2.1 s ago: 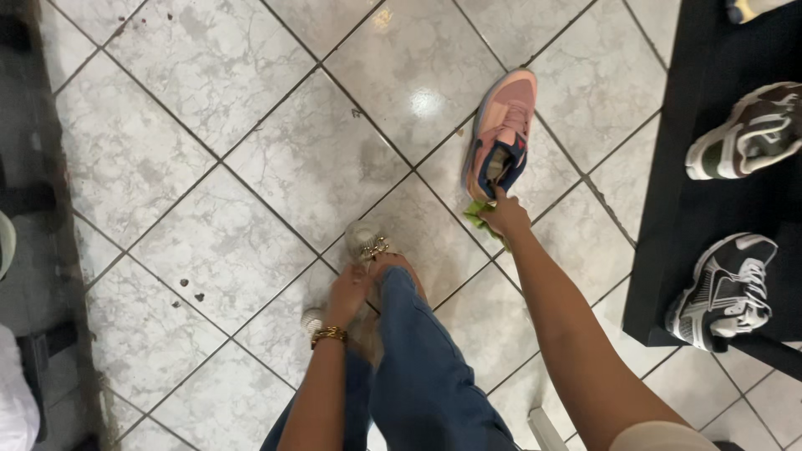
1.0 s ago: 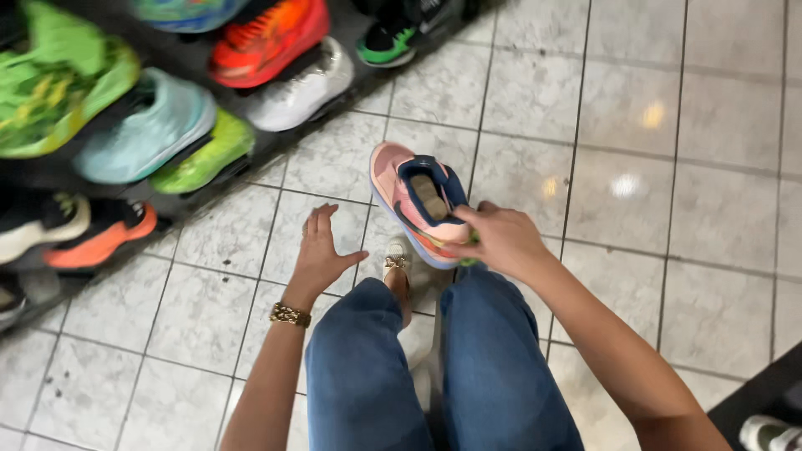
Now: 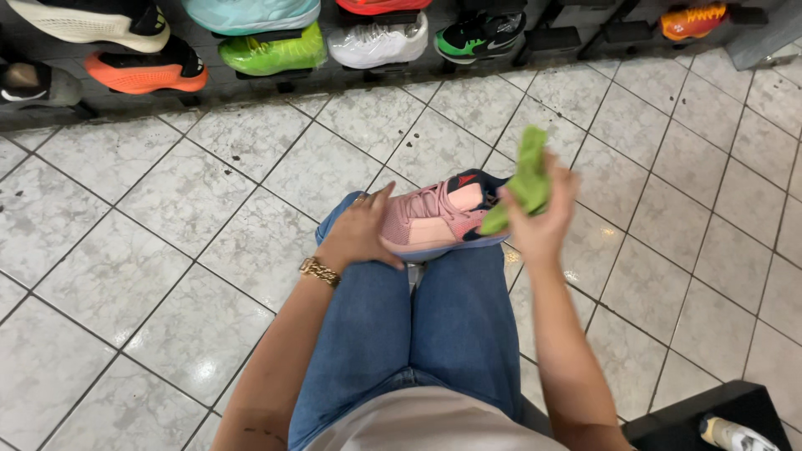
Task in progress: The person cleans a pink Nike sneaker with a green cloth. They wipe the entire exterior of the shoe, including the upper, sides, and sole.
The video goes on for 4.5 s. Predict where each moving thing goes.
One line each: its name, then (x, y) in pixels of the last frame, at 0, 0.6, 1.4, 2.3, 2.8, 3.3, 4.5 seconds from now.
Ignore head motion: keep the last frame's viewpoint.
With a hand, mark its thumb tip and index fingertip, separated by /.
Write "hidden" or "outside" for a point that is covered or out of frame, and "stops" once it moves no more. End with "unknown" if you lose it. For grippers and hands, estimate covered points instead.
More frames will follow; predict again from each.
pink Nike sneaker: (445, 220) (451, 216) (439, 200) (450, 222) (449, 243) (442, 244) (448, 234)
green cloth: (524, 183) (391, 195) (560, 191) (446, 192) (528, 258) (508, 216) (365, 204)
left hand: (404, 273)/(395, 185) (392, 254)/(353, 177) (398, 226)/(384, 202) (399, 245)/(391, 222) (392, 280)/(393, 224) (394, 258)/(370, 200) (316, 230)/(326, 189)
right hand: (504, 185)/(547, 155) (376, 229)/(381, 195) (566, 192)/(582, 165) (455, 221)/(461, 199) (528, 215)/(523, 215) (495, 217)/(498, 201) (351, 233)/(331, 222)

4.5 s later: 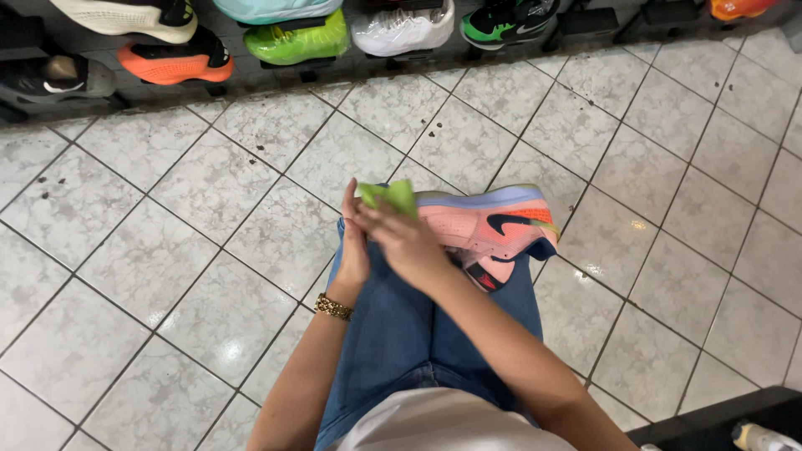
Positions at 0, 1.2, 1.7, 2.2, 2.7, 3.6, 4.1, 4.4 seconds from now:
pink Nike sneaker: (474, 229) (488, 230) (467, 239) (449, 223) (446, 220) (439, 230) (449, 223) (447, 226)
green cloth: (388, 198) (432, 190) (557, 219) (549, 196) (353, 237) (520, 201) (378, 239) (562, 211)
left hand: (340, 224)/(350, 182) (394, 255)/(406, 204) (394, 244)/(401, 205) (397, 275)/(351, 203) (397, 269)/(376, 224) (404, 286)/(366, 216) stops
right hand: (374, 227)/(355, 216) (437, 214)/(427, 188) (564, 203)/(565, 189) (547, 198)/(546, 174) (361, 255)/(345, 245) (521, 213)/(520, 188) (400, 261)/(382, 248) (569, 195)/(575, 182)

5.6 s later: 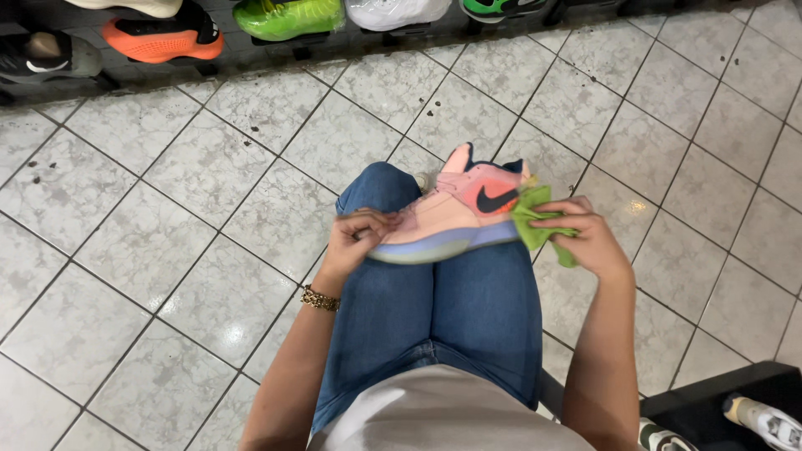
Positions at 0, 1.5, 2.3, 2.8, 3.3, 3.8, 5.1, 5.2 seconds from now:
pink Nike sneaker: (451, 217) (451, 225) (467, 228) (461, 245) (465, 227) (450, 224) (472, 216) (437, 229)
green cloth: (539, 219) (538, 197) (457, 264) (441, 210) (571, 226) (557, 217) (382, 227) (466, 208)
left hand: (387, 229)/(384, 238) (385, 242)/(385, 210) (409, 293)/(390, 212) (413, 293)/(400, 226) (387, 244)/(406, 225) (395, 255)/(383, 202) (381, 260)/(381, 210) (385, 258)/(383, 207)
right hand: (550, 239)/(533, 223) (543, 207)/(537, 191) (481, 278)/(460, 279) (453, 228)/(444, 221) (563, 197)/(567, 192) (552, 206)/(536, 192) (401, 242)/(377, 240) (489, 222)/(455, 216)

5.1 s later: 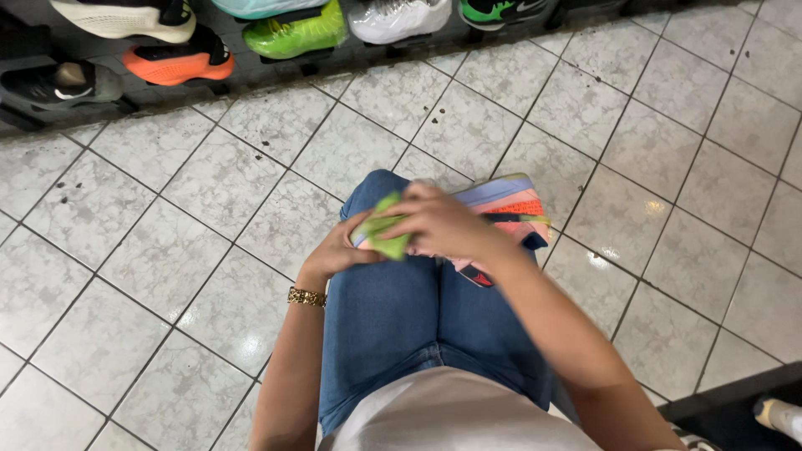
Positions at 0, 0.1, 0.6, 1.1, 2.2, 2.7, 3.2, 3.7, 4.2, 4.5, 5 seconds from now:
pink Nike sneaker: (476, 215) (441, 230) (464, 218) (446, 223) (445, 229) (454, 225) (445, 225) (451, 221) (450, 208) (440, 217) (438, 213)
green cloth: (386, 229) (468, 207) (375, 236) (493, 220) (497, 195) (372, 234) (533, 195) (531, 191) (392, 237) (467, 173) (461, 201)
left hand: (388, 262)/(386, 214) (391, 260)/(388, 210) (385, 255)/(384, 206) (389, 257)/(386, 209) (389, 261)/(386, 211) (358, 212)/(338, 218) (393, 255)/(373, 217) (403, 281)/(371, 203) (395, 276)/(366, 203) stops
right hand: (406, 243)/(382, 242) (493, 220)/(459, 216) (388, 249)/(373, 251) (494, 240)/(479, 218) (512, 210)/(492, 202) (362, 245)/(342, 237) (518, 168)/(527, 165) (523, 187)/(526, 184) (398, 242)/(382, 235) (462, 187)/(460, 181) (476, 218)/(455, 209)

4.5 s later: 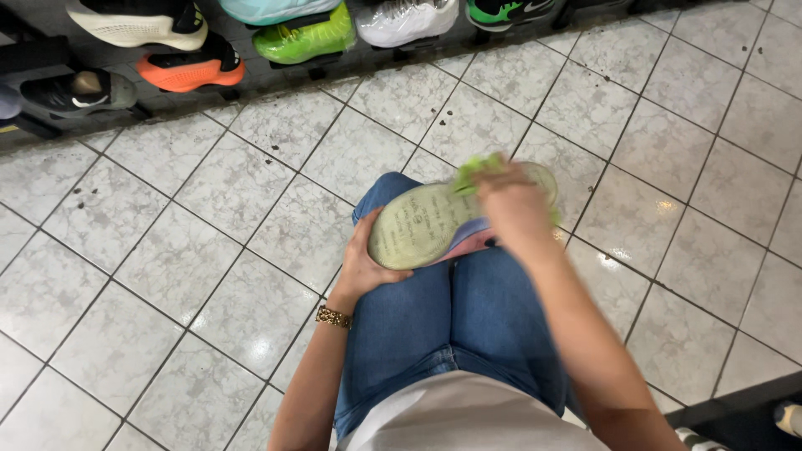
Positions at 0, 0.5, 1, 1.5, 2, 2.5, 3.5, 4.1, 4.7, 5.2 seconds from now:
pink Nike sneaker: (454, 219) (452, 216) (456, 209) (465, 224) (480, 223) (469, 229) (492, 227) (482, 236) (473, 218) (464, 224)
green cloth: (481, 175) (475, 204) (386, 247) (565, 223) (433, 232) (549, 228) (409, 238) (570, 224) (431, 240) (412, 273)
left hand: (412, 276)/(382, 205) (411, 273)/(375, 204) (404, 278)/(373, 207) (418, 287)/(398, 211) (372, 222)/(406, 230) (359, 224)/(407, 230) (372, 234)/(385, 235) (395, 254)/(412, 242) (412, 280)/(386, 218) (407, 276)/(367, 205)
right hand: (476, 190)/(474, 184) (491, 220)/(470, 211) (382, 263)/(375, 247) (573, 195)/(574, 190) (446, 241)/(428, 233) (556, 252)/(550, 235) (400, 260)/(392, 246) (576, 194)/(565, 204) (426, 244)/(413, 231) (415, 278)/(392, 276)

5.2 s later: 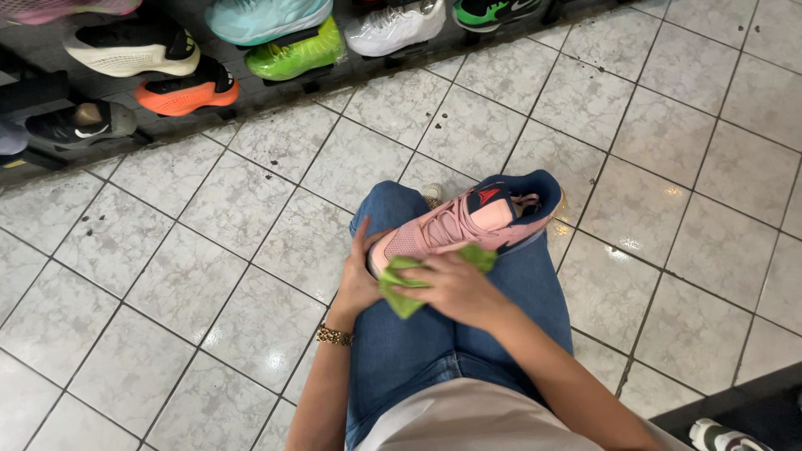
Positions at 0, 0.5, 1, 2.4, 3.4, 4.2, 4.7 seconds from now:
pink Nike sneaker: (464, 228) (467, 222) (464, 241) (476, 235) (457, 243) (460, 231) (444, 175)
green cloth: (414, 281) (415, 269) (521, 204) (377, 250) (471, 212) (579, 222) (493, 238)
left hand: (410, 283)/(365, 215) (415, 288)/(393, 227) (425, 289)/(403, 232) (381, 245)/(385, 231) (375, 233)/(385, 224) (394, 283)/(364, 220) (389, 211)/(375, 222)
right hand: (417, 285)/(394, 284) (419, 278)/(399, 269) (518, 218)/(514, 193) (377, 269)/(358, 265) (482, 236)/(473, 221) (559, 215)/(584, 174) (437, 239)/(445, 238)

